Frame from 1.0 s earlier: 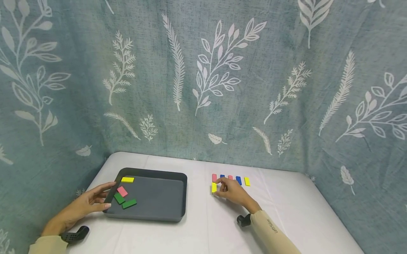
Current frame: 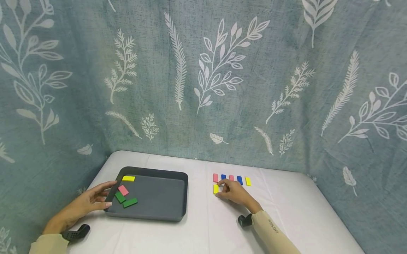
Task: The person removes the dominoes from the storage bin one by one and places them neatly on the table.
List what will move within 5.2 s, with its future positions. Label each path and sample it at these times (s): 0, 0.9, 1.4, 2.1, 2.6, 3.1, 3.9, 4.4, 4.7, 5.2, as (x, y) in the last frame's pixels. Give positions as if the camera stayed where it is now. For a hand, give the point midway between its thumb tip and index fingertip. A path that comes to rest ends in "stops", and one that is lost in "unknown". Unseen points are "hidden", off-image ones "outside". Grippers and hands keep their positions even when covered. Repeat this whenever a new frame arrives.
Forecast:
right hand: (221, 188) (217, 184) (199, 177) (175, 173) (161, 175) (150, 179) (140, 179) (139, 181) (138, 184) (134, 180)

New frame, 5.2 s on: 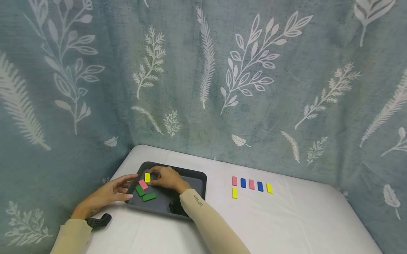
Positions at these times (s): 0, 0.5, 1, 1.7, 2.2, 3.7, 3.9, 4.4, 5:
yellow domino: (148, 177) (149, 178) (156, 178) (164, 180) (179, 180) (221, 187) (226, 188) (237, 192) (244, 195)
right hand: (155, 176) (157, 177) (163, 177) (171, 179) (185, 179) (226, 186) (232, 188) (242, 192) (248, 194)

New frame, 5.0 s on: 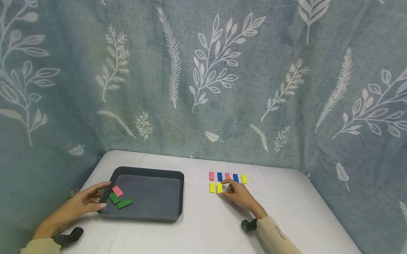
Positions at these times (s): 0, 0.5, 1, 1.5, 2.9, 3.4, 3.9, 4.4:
right hand: (224, 187) (225, 187) (225, 186) (216, 177) (157, 173) (146, 176) (139, 180) (130, 190)

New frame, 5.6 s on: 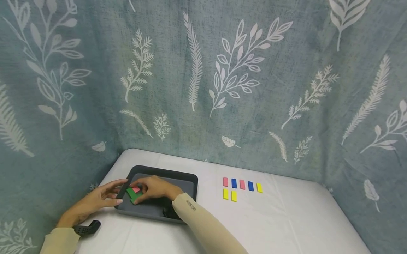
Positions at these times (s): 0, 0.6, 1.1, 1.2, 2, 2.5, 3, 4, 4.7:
pink domino: (136, 189) (143, 182) (143, 181) (143, 181) (143, 180) (148, 177) (161, 174) (197, 176) (220, 185)
right hand: (140, 191) (150, 182) (151, 178) (152, 178) (151, 178) (156, 176) (168, 174) (203, 175) (225, 184)

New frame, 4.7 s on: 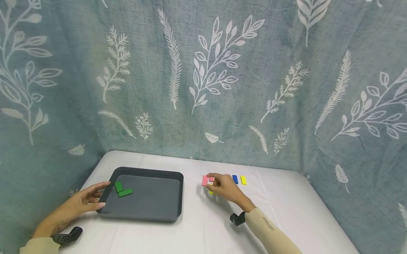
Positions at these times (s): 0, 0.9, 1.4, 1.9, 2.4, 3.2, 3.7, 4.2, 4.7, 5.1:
pink domino: (205, 181) (228, 189) stops
right hand: (210, 179) (232, 187) (232, 188) (232, 188) (225, 181) (197, 174) (178, 174) (161, 176) (149, 177) (141, 180)

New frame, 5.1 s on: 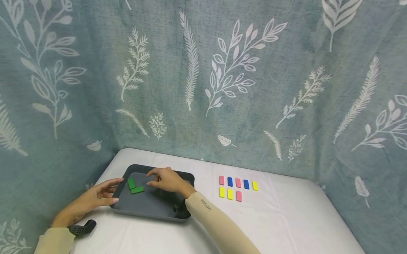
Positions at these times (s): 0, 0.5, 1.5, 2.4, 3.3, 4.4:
green domino: (137, 190) (137, 190) (139, 193) (142, 194) (171, 184) (214, 184)
right hand: (154, 179) (146, 186) (150, 192) (150, 191) (177, 183) (219, 184)

